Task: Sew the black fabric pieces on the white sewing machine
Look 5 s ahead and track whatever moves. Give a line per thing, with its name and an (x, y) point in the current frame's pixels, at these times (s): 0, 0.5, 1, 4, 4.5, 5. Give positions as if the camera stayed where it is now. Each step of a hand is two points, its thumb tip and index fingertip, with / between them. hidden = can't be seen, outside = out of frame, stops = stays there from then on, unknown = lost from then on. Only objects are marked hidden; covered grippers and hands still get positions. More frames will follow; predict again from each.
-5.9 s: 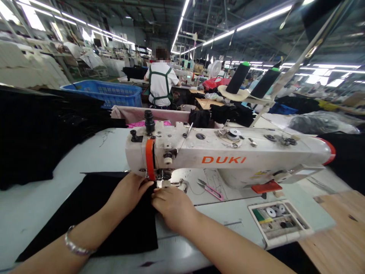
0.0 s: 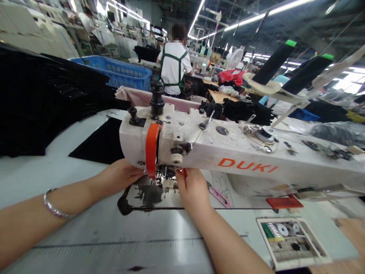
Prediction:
black fabric piece with label: (106, 145) (111, 184) (119, 239) (93, 238) (101, 220) (112, 191)
right hand: (178, 171)/(177, 173) (172, 192)/(170, 190) (162, 197)/(155, 197) outside (140, 272)/outside (144, 245)/(144, 249)

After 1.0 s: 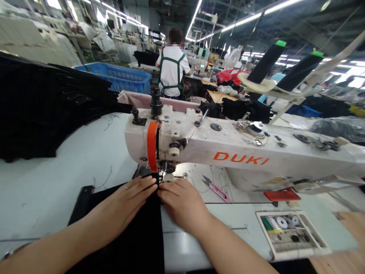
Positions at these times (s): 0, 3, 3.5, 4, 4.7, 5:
black fabric piece with label: (125, 232) (102, 231) (108, 215) (117, 188) (117, 162) (116, 153)
right hand: (164, 193)/(157, 193) outside (146, 262)/outside (149, 238)/(149, 241) (157, 204)/(154, 198) (158, 197)/(155, 195)

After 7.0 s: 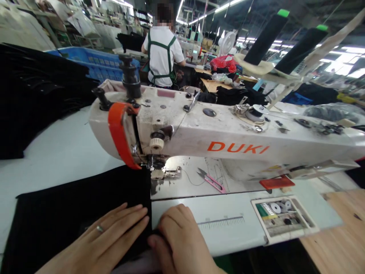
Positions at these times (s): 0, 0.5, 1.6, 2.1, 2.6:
black fabric piece with label: (80, 217) (84, 216) (91, 166) (90, 164) (89, 162)
left hand: (130, 266)/(143, 220) (133, 261)/(144, 225) (137, 187)/(149, 179) (137, 188)/(144, 183) (142, 177)/(150, 177)
right hand: (151, 241)/(156, 242) (140, 241)/(149, 226) (154, 190)/(154, 184) (152, 189)/(155, 190) (157, 183)/(151, 185)

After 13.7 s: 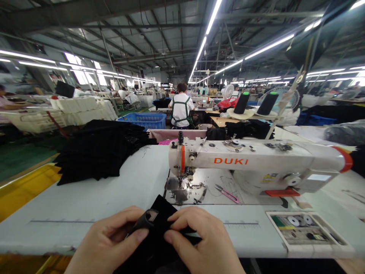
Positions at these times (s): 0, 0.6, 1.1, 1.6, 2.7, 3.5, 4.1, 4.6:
black fabric piece with label: (155, 240) (153, 242) (148, 243) (137, 240) (149, 206) (148, 204) (148, 198) (151, 196)
left hand: (147, 229)/(150, 220) (145, 224)/(150, 214) (147, 221)/(152, 213) (144, 211)/(144, 212) (170, 191)/(179, 190) (172, 191)/(180, 190) (167, 229)/(183, 208) (159, 204)/(163, 198)
right hand: (168, 233)/(169, 236) (175, 233)/(168, 232) (166, 240)/(168, 225) (156, 250)/(141, 246) (180, 204)/(176, 203) (181, 205)/(177, 205) (193, 192)/(193, 189) (182, 230)/(182, 229)

